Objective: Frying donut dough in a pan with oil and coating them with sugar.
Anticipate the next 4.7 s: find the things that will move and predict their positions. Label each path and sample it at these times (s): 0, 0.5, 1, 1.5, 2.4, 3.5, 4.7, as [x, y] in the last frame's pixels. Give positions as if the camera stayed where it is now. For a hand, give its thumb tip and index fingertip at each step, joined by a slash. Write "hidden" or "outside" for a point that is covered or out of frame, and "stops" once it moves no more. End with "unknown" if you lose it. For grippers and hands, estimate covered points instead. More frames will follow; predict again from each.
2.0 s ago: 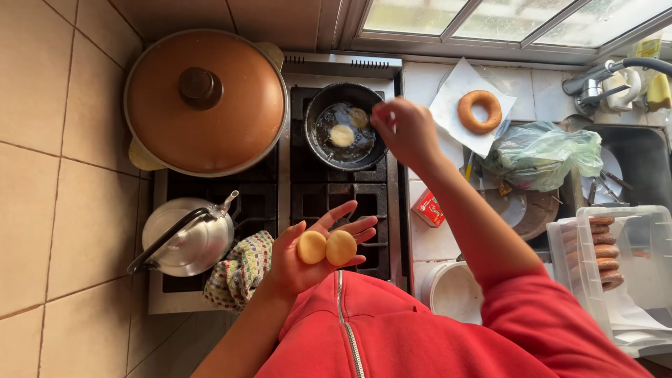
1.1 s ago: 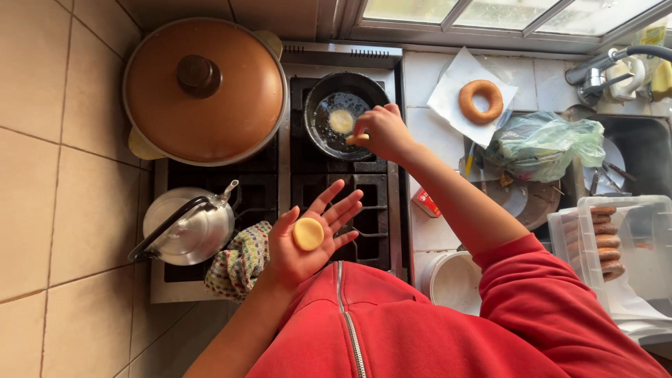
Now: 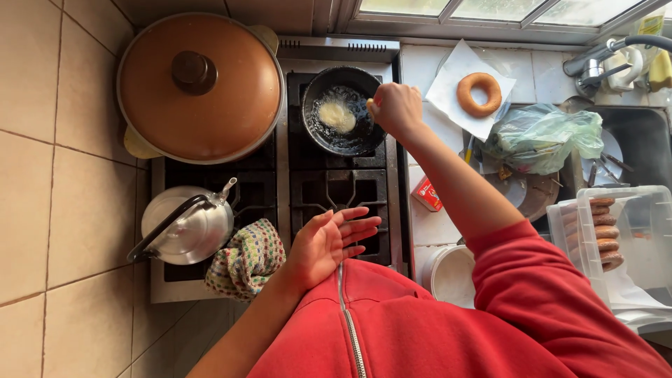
ring donut: [479, 94] [479, 94] [479, 94] [479, 94] [477, 93] [520, 212] [459, 272]
black-handled fork: hidden hidden [515, 263] [506, 275] [521, 99] [582, 238] [597, 297]
small dough disc: [372, 106] [364, 115] [357, 124] [350, 132] stops
left hand: [329, 210]/[367, 209] [346, 236]/[369, 231] [380, 272]/[394, 265] [435, 280]/[448, 281] [441, 284]/[444, 276] [438, 260]/[443, 261] [441, 258]/[431, 258]
right hand: [373, 104]/[376, 103] [476, 122]/[482, 131] [542, 250]/[540, 231] [503, 292]/[515, 288] [529, 96]/[522, 101] [599, 242]/[584, 235] [522, 291]/[539, 303]

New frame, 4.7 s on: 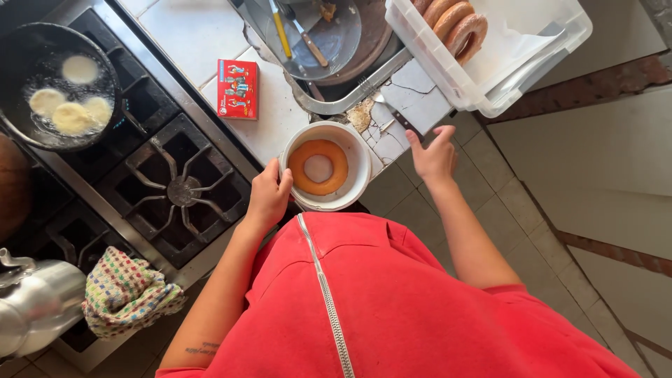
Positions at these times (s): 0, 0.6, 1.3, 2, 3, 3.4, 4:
ring donut: [318, 167] [346, 130] [335, 121] [332, 133] [317, 141] [322, 123] [319, 148]
white plastic sugar bowl: [327, 166] [359, 118] [333, 122] [340, 124] [325, 146] [326, 114] [318, 142]
left hand: [289, 168]/[283, 173] [264, 136]/[280, 140] [244, 158]/[276, 143] [234, 158]/[282, 129] [225, 169]/[270, 128] [231, 171]/[278, 136] [223, 156]/[264, 132]
right hand: [409, 133]/[434, 131] [410, 125]/[397, 105] [390, 130]/[382, 109] [394, 118]/[377, 98] [380, 128]/[364, 109] [380, 124]/[370, 103] [364, 132]/[346, 101]

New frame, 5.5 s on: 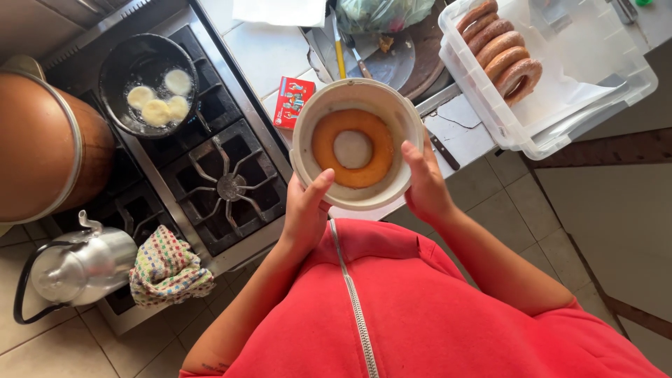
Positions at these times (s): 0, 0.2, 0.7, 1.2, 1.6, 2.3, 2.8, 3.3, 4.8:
ring donut: [353, 148] [351, 149] [346, 142] [353, 162] [354, 167] [352, 158] [354, 134] [346, 127] [339, 151]
white plastic sugar bowl: [357, 144] [356, 143] [358, 142] [361, 148] [352, 156] [356, 148] [353, 128] [357, 115] [346, 144]
left hand: [322, 171]/[325, 147] [323, 168]/[327, 150] [325, 172]/[329, 155] [322, 181]/[332, 162] [303, 171]/[328, 159] [271, 170]/[312, 151] [294, 183]/[316, 151] [294, 190]/[312, 151] [277, 167]/[287, 144]
right hand: [411, 146]/[407, 115] [370, 149]/[410, 113] [357, 178]/[363, 163] [382, 138]/[373, 141] [398, 113]/[419, 72] [408, 144]/[394, 132] [410, 142]/[398, 126] [406, 140]/[392, 121] [400, 150]/[393, 115]

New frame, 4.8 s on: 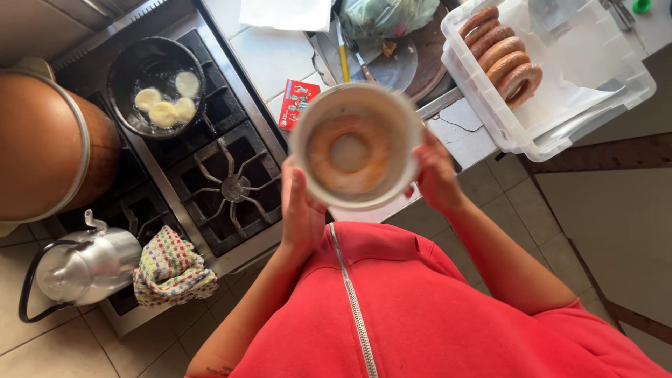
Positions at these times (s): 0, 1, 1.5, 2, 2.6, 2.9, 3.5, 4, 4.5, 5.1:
ring donut: [349, 153] [358, 146] [352, 141] [342, 152] [339, 163] [345, 158] [400, 129] [577, 60] [536, 106] [530, 98]
white plastic sugar bowl: [355, 146] [363, 136] [356, 134] [344, 149] [362, 158] [362, 158] [373, 152] [388, 156] [393, 160] [361, 154]
left hand: [289, 167]/[297, 146] [267, 173]/[304, 144] [282, 184]/[308, 151] [307, 188]/[312, 160] [321, 186]/[336, 168] [320, 183]/[339, 167] [337, 172]/[349, 158] [362, 174]/[363, 163] [360, 174]/[366, 162] [335, 168]/[330, 160]
right hand: [408, 152]/[401, 118] [424, 148]/[408, 126] [424, 147]/[411, 127] [410, 155]/[395, 147] [358, 201]/[361, 179] [372, 191]/[373, 178] [456, 112]/[431, 120] [654, 60]/[608, 63] [553, 80]/[551, 95] [589, 65]/[558, 77]

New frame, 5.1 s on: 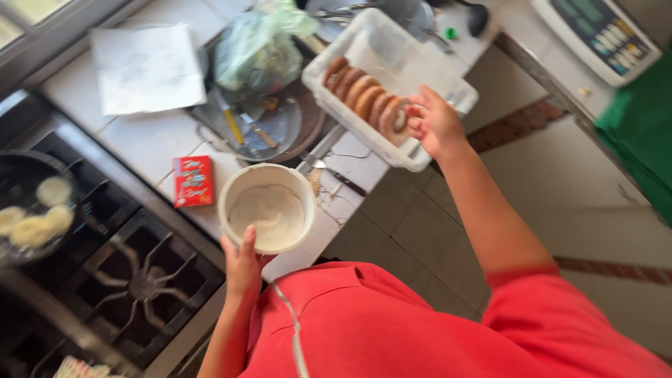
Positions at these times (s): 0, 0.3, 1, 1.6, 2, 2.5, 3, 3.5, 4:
black-handled fork: [338, 175] [338, 175] [337, 172] [336, 169] [169, 139] outside outside outside outside
small dough disc: [9, 220] [9, 220] [9, 220] [9, 220] [9, 220] outside outside outside outside
small dough disc: [32, 232] [32, 232] [32, 232] [32, 232] [32, 232] [32, 232] outside outside outside
left hand: [245, 229]/[240, 221] [245, 230]/[237, 238] [298, 104]/[283, 82] [206, 240]/[203, 229] [102, 334]/[115, 320] outside/[38, 361] [5, 371]/[23, 356] [6, 375]/[24, 359] outside/[28, 363]
right hand: [424, 85]/[409, 98] [360, 136]/[349, 133] [317, 112]/[287, 100] [349, 176]/[353, 166] [219, 134]/[214, 119] [11, 198]/outside [10, 202]/outside [26, 192]/[9, 184] [39, 187]/[49, 178]

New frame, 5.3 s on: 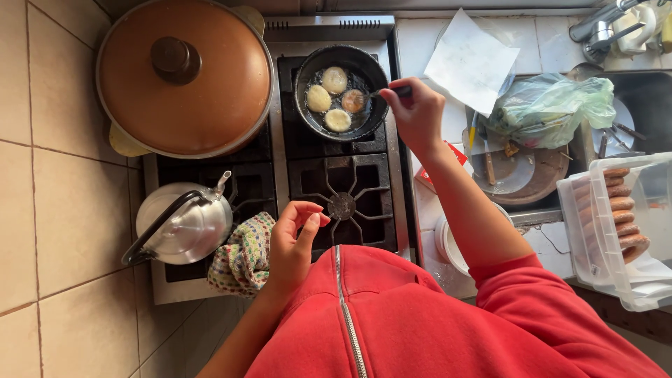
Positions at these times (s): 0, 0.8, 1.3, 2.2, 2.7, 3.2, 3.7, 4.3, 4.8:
black-handled fork: [384, 93] [384, 78] [376, 89] [379, 97] [389, 96] [381, 93] [376, 76] [375, 100] [395, 96]
small dough disc: [318, 99] [318, 99] [318, 99] [318, 99] [318, 99] [318, 99] [320, 83] [322, 94] [322, 94]
right hand: [386, 88]/[394, 85] [397, 70]/[400, 72] [374, 85]/[375, 84] [386, 95]/[387, 91] [400, 89]/[400, 87] [390, 87]/[391, 86] [386, 74]/[387, 73] [376, 99]/[378, 94] [405, 89]/[406, 87]

